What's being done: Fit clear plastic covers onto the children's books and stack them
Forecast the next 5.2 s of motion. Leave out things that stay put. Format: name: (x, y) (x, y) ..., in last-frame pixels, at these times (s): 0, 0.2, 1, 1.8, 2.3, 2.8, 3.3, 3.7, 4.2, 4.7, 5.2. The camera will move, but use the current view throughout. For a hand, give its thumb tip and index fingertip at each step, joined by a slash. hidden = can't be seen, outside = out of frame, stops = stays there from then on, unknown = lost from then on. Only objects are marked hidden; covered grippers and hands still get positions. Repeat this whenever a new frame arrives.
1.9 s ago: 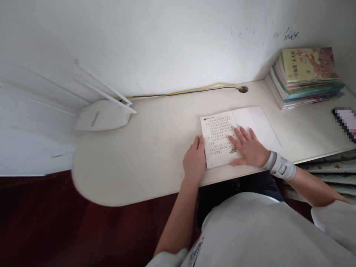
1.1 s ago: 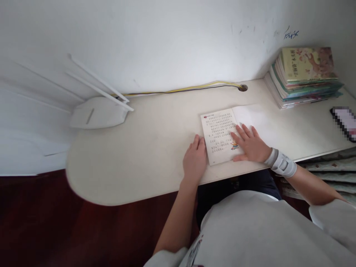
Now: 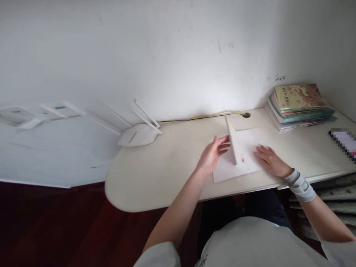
light blue children's book: (239, 152) (250, 148) (247, 151) (250, 149) (254, 148) (253, 147) (255, 148) (256, 148) (256, 149) (253, 149) (251, 151)
clear plastic book cover: hidden hidden hidden (215, 152) (216, 154) (217, 153) (217, 154) (217, 155) (218, 156) (218, 157) (220, 159)
left hand: (220, 138)/(232, 139) (240, 145)/(245, 140) (241, 172)/(240, 161) (230, 171)/(224, 159) (227, 172)/(219, 161) (234, 171)/(224, 159) unknown
right hand: (259, 158)/(254, 152) (280, 141)/(272, 137) (244, 155)/(242, 145) (216, 159)/(216, 144) (228, 155)/(225, 145) (226, 152)/(224, 140) (233, 148)/(233, 138) (232, 151)/(232, 141) (233, 152)/(234, 144) (229, 146)/(228, 140) (228, 145)/(229, 141)

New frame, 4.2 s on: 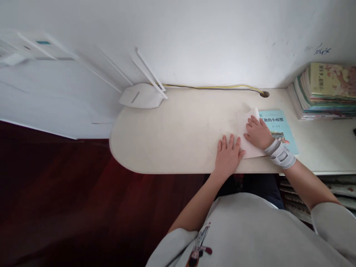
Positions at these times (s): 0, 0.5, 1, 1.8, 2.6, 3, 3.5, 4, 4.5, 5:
light blue children's book: (270, 133) (267, 134) (264, 135) (264, 134) (265, 134) (264, 134) (263, 134) (264, 133) (262, 134) (261, 134)
left hand: (243, 151)/(239, 138) (244, 152)/(242, 140) (236, 120)/(232, 113) (237, 119)/(233, 113) (232, 116)/(233, 116) (233, 116)/(234, 116) (248, 127)/(249, 124) (255, 155)/(257, 145) (252, 158)/(255, 147) (250, 158)/(253, 147)
right hand: (246, 133)/(247, 125) (241, 125)/(240, 119) (241, 124)/(241, 121) (240, 125)/(240, 122) (240, 126)/(241, 122) (238, 123)/(237, 123) (247, 122)/(247, 113) (249, 122)/(248, 111) (247, 129)/(245, 114) (245, 128)/(244, 115)

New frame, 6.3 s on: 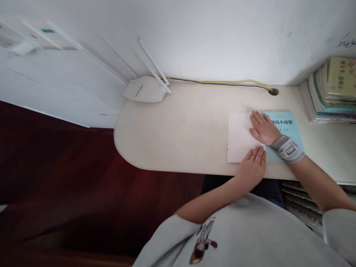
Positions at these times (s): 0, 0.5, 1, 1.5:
left hand: (262, 163)/(264, 152) (225, 135)/(222, 128) (215, 121)/(215, 117) (234, 106)/(226, 115)
right hand: (250, 129)/(251, 116) (257, 126)/(257, 115) (257, 142)/(258, 126) (257, 142)/(257, 126)

